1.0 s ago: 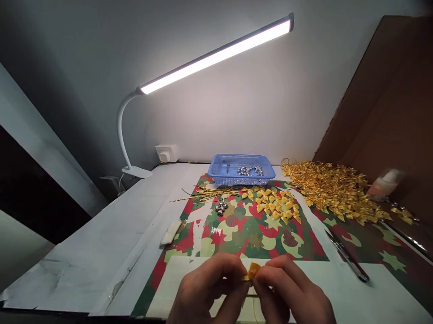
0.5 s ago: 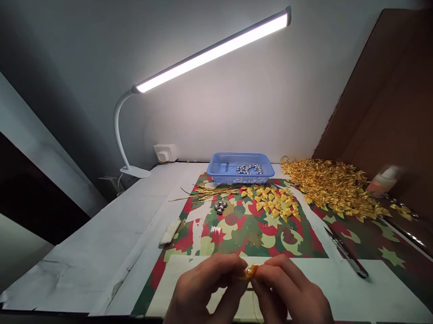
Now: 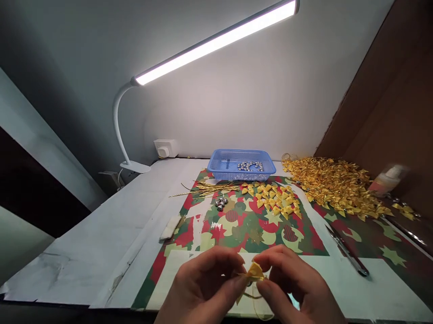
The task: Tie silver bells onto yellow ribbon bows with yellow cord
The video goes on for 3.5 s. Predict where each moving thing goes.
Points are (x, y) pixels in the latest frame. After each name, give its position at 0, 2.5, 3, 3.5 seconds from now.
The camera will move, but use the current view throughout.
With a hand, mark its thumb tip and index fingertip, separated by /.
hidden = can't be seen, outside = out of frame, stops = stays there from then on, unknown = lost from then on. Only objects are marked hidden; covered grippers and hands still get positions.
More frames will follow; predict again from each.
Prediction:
yellow ribbon bow with bell and cord: (254, 273) (247, 260) stops
left hand: (253, 274)/(248, 272) (248, 264)/(235, 259) (247, 268)/(236, 262) (245, 271)/(236, 264)

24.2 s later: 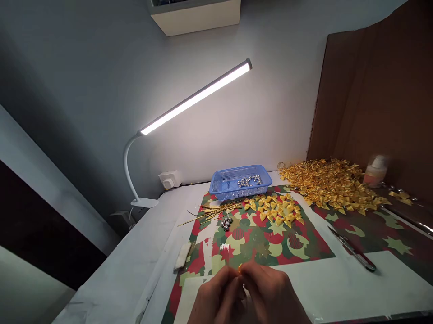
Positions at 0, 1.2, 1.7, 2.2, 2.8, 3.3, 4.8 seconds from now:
yellow ribbon bow with bell and cord: (239, 270) (240, 276) (248, 277) (249, 280) (249, 295) (242, 293) (236, 279)
right hand: (246, 278)/(246, 291) (292, 223)/(291, 237) (268, 278)/(258, 284) (259, 285)/(260, 307) (262, 298)/(260, 314) (282, 279)/(286, 298) (271, 294)/(276, 316)

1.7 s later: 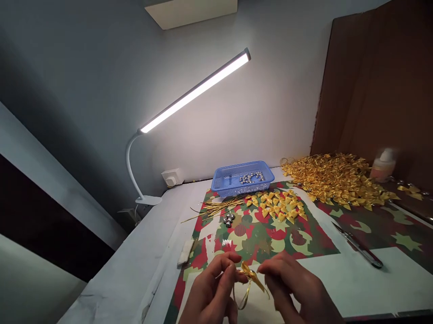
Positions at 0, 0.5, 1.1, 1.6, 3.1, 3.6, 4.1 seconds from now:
yellow ribbon bow with bell and cord: (249, 274) (250, 275) (250, 290) (244, 288) (237, 275) (225, 273) (221, 265)
right hand: (269, 275)/(258, 280) (260, 281)/(261, 302) (264, 293)/(262, 308) (283, 275)/(288, 293) (272, 290)/(277, 311) (299, 274)/(307, 295) (313, 268)/(315, 280)

